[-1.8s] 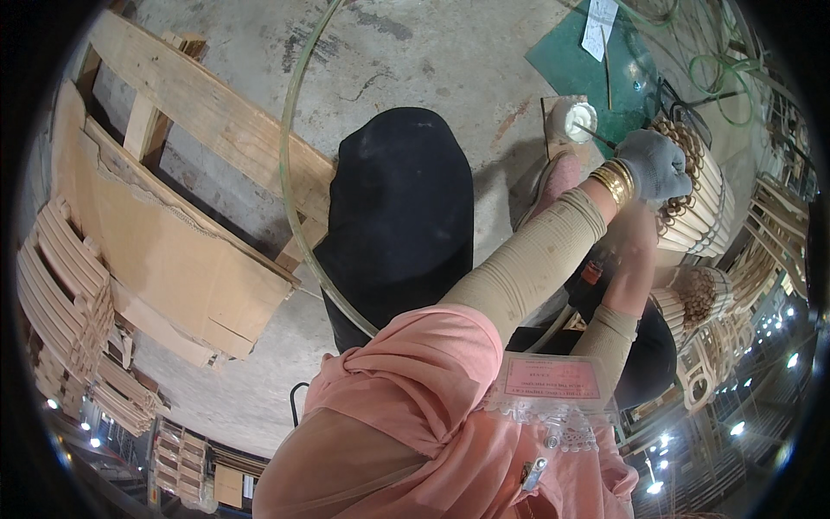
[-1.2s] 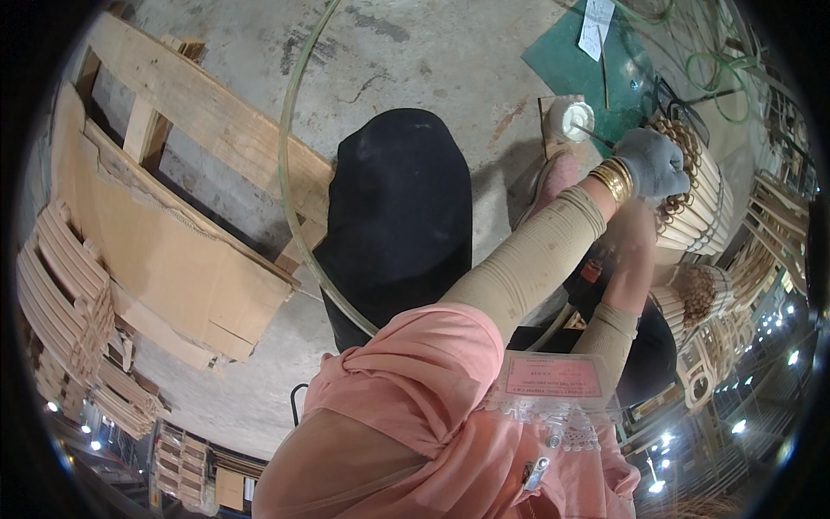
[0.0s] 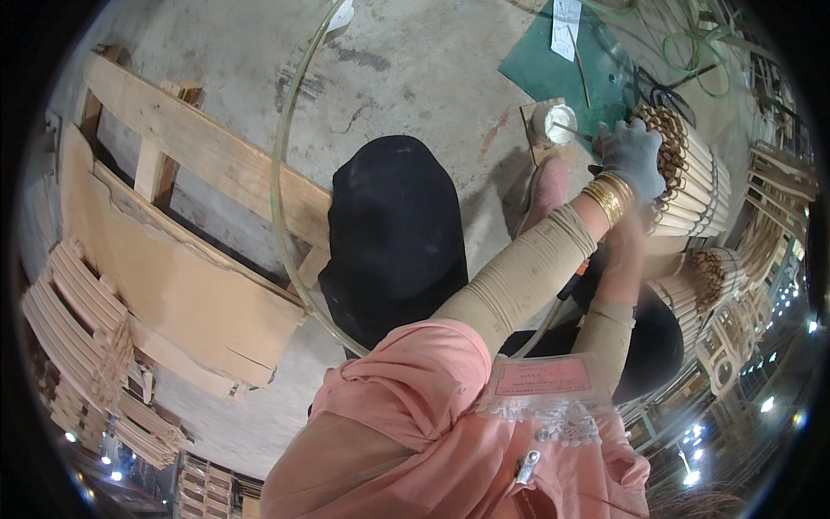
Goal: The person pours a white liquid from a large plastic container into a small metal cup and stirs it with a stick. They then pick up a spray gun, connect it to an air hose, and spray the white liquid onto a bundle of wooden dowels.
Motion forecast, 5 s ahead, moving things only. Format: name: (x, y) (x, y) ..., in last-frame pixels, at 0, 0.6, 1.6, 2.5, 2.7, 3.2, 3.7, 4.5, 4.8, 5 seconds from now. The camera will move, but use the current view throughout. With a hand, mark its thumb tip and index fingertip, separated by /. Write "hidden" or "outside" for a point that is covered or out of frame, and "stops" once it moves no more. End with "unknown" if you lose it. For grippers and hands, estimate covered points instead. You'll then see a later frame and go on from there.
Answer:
pneumatic gun tool with orange coupling: (586, 262) (595, 201) (594, 193) (617, 176) (618, 177) (634, 185) (644, 197) (658, 195) (658, 188) (668, 193)
metal T-handle wrench: (580, 134) (576, 123) hidden hidden hidden hidden hidden (594, 108) (568, 72) (575, 71)
translucent air hose: (275, 197) (276, 182) (278, 163) (268, 182) (265, 194) (263, 201) (250, 209) (273, 198) (262, 203) (250, 187)
left hand: (655, 176)/(653, 152) (648, 145)/(637, 121) (644, 142)/(634, 118) (598, 151)/(587, 145) (604, 158)/(591, 145) (611, 166)/(600, 148) (628, 161)/(616, 144) (618, 134)/(611, 134) (599, 82)/(606, 92) (586, 71)/(584, 79)
right hand: (621, 179)/(600, 179) (632, 165)/(590, 144) (614, 148)/(588, 146) (591, 190)/(591, 195) (596, 192)/(597, 196) (608, 201)/(610, 208) (619, 215)/(619, 216) (622, 211)/(621, 194) (623, 207)/(625, 183) (631, 209)/(634, 192)

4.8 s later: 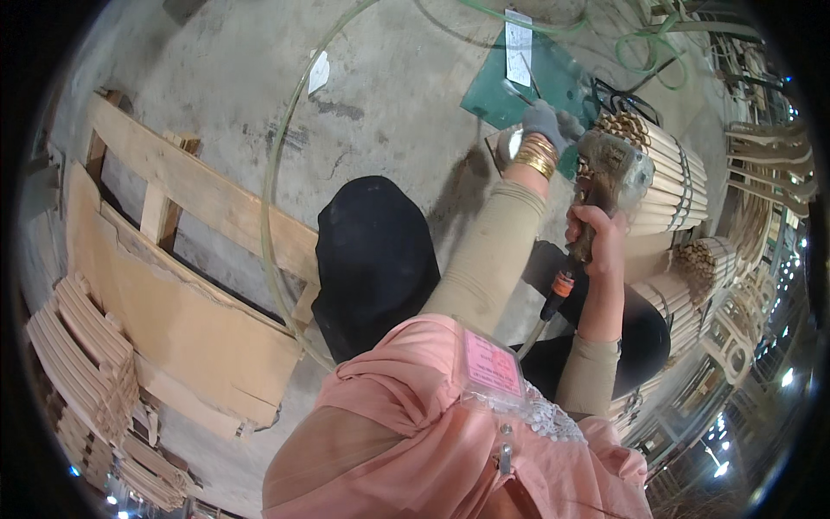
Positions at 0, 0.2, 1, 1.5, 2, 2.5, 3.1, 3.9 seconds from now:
pneumatic gun tool with orange coupling: (607, 182) (621, 186) (526, 67) (471, 43) (471, 43) (471, 43) (471, 43) hidden
metal T-handle wrench: (521, 97) (527, 95) (551, 88) (551, 88) (551, 88) (551, 88) hidden hidden
small metal cup of white liquid: (511, 145) (511, 145) (511, 145) (511, 145) (511, 145) (511, 145) (567, 131) (771, 408)
thin stirring stick: (532, 78) (532, 78) (532, 78) (532, 78) (545, 93) (538, 104) (661, 145) hidden
translucent air hose: (265, 223) (255, 212) (330, 134) (227, 105) (276, 65) (276, 65) (276, 65) hidden
small brown square board: (498, 158) (498, 158) (498, 158) (498, 158) (498, 158) (479, 135) (583, 147) hidden
left hand: (555, 102)/(562, 110) (544, 94)/(543, 102) (451, 151)/(448, 165) (334, 140)/(326, 135) (433, 124)/(423, 116) (482, 168)/(482, 161) (546, 167)/(545, 157) (766, 406)/(766, 389)
right hand: (584, 210)/(585, 189) (595, 211)/(597, 196) (485, 84)/(492, 83) (462, 46)/(464, 50) (554, 115)/(554, 110) (548, 156)/(545, 156) (636, 165)/(638, 156) unknown

